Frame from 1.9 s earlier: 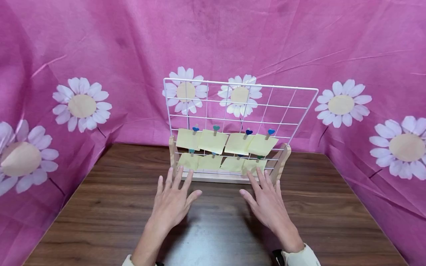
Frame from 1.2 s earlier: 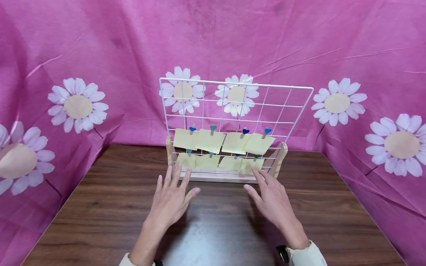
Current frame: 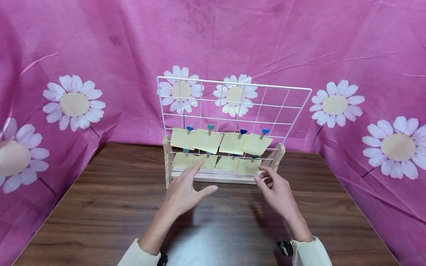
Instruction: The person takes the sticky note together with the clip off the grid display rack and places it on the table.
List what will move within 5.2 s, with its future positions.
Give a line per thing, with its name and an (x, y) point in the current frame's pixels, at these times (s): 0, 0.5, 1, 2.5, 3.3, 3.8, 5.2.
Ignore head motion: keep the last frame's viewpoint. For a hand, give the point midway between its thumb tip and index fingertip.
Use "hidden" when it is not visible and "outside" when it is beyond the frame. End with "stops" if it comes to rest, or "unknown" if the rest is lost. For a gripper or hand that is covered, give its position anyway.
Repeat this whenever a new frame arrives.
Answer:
yellow sticky note: (257, 145) (257, 145) (257, 145) (257, 145) (256, 146) (257, 147) (243, 151)
left hand: (214, 173) (223, 171) (234, 161) (247, 150) (252, 151) (252, 151) (235, 157)
right hand: (262, 174) (269, 166) (274, 151) (270, 133) (269, 132) (269, 133) (273, 132)

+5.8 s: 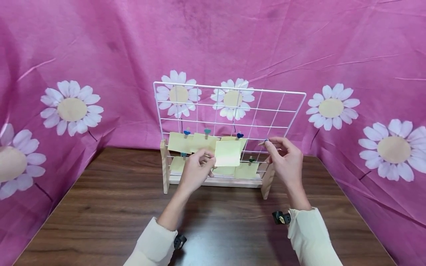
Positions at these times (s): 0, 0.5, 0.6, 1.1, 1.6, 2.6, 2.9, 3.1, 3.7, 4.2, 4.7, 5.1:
yellow sticky note: (228, 154) (214, 153) (214, 153) (204, 153) (190, 151) (169, 157) (161, 156) (155, 156) (146, 161) (146, 172) (146, 176) (146, 176)
light blue heart clip: (264, 143) (267, 147) (266, 149) (267, 155) (271, 162) (281, 173) (281, 175) (281, 176) (281, 180) (281, 184) (281, 186) (283, 189)
left hand: (219, 159) (206, 159) (205, 159) (195, 160) (182, 158) (161, 164) (152, 163) (147, 165) (138, 170) (138, 180) (137, 184) (137, 184)
right hand: (272, 141) (276, 147) (276, 148) (276, 154) (281, 162) (292, 173) (293, 175) (292, 176) (291, 180) (292, 185) (292, 187) (292, 192)

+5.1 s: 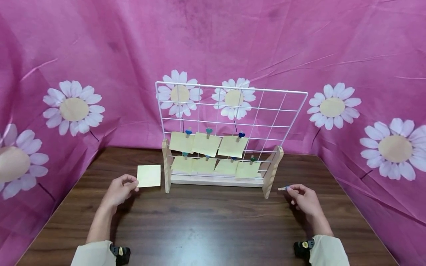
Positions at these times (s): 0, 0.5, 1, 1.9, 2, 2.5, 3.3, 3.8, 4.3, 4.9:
left hand: (139, 184) (136, 187) (135, 188) (134, 184) (134, 182) (141, 178) (158, 176) (176, 177) (195, 172) (205, 163)
right hand: (293, 191) (294, 191) (294, 194) (295, 192) (296, 191) (297, 188) (294, 183) (288, 177) (280, 176) (272, 171)

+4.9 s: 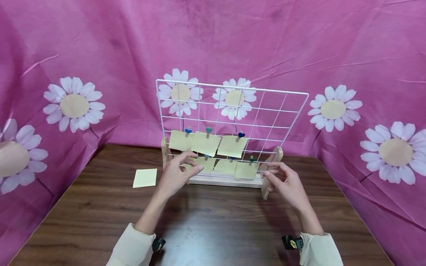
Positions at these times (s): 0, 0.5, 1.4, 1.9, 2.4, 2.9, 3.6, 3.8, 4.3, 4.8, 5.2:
yellow sticky note: (232, 146) (232, 146) (232, 146) (232, 146) (232, 146) (232, 148) (232, 149) (232, 149) (231, 150) (227, 151) (219, 154)
dark blue heart clip: (240, 136) (240, 136) (240, 136) (240, 136) (240, 136) (239, 138) (239, 139) (239, 139) (243, 137) (247, 138) (250, 143)
left hand: (204, 163) (214, 156) (222, 149) (223, 149) (226, 150) (230, 146) (228, 146) (228, 147) (225, 148) (220, 150) (212, 151)
right hand: (271, 171) (265, 162) (250, 140) (245, 134) (243, 133) (243, 133) (243, 134) (243, 133) (249, 129) (254, 132) (257, 139)

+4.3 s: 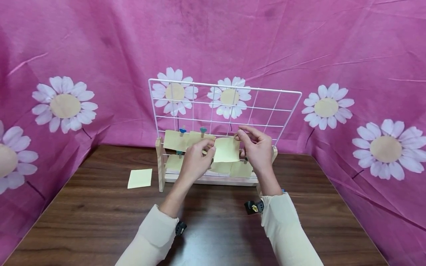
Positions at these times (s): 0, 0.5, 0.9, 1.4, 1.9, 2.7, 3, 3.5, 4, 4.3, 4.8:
yellow sticky note: (226, 149) (222, 151) (214, 154) (205, 156) (198, 156) (178, 159) (171, 161) (161, 163) (152, 165) (150, 167) (145, 171)
dark blue heart clip: (238, 137) (242, 137) (245, 142) (250, 148) (257, 154) (270, 165) (272, 168) (277, 171) (279, 175) (279, 176) (280, 179)
left hand: (220, 147) (214, 149) (207, 151) (198, 153) (190, 155) (168, 159) (162, 161) (152, 162) (143, 165) (140, 166) (135, 171)
right hand: (243, 128) (249, 131) (252, 138) (257, 142) (266, 150) (280, 161) (283, 164) (288, 167) (289, 172) (290, 175) (290, 179)

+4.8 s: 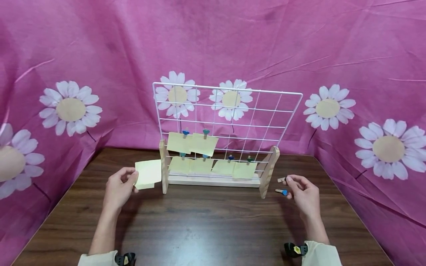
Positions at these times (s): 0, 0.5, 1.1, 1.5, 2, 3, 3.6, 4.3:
yellow sticky note: (148, 172) (147, 175) (148, 178) (150, 179) (150, 182) (150, 189) (150, 190) (155, 192)
dark blue heart clip: (282, 180) (282, 181) (281, 185) (281, 187) (278, 191) (276, 194) stops
left hand: (139, 172) (138, 175) (139, 177) (141, 179) (141, 181) (140, 189) (142, 186) (155, 173)
right hand: (293, 179) (292, 182) (293, 186) (293, 189) (288, 194) (287, 198) (285, 194) (276, 184)

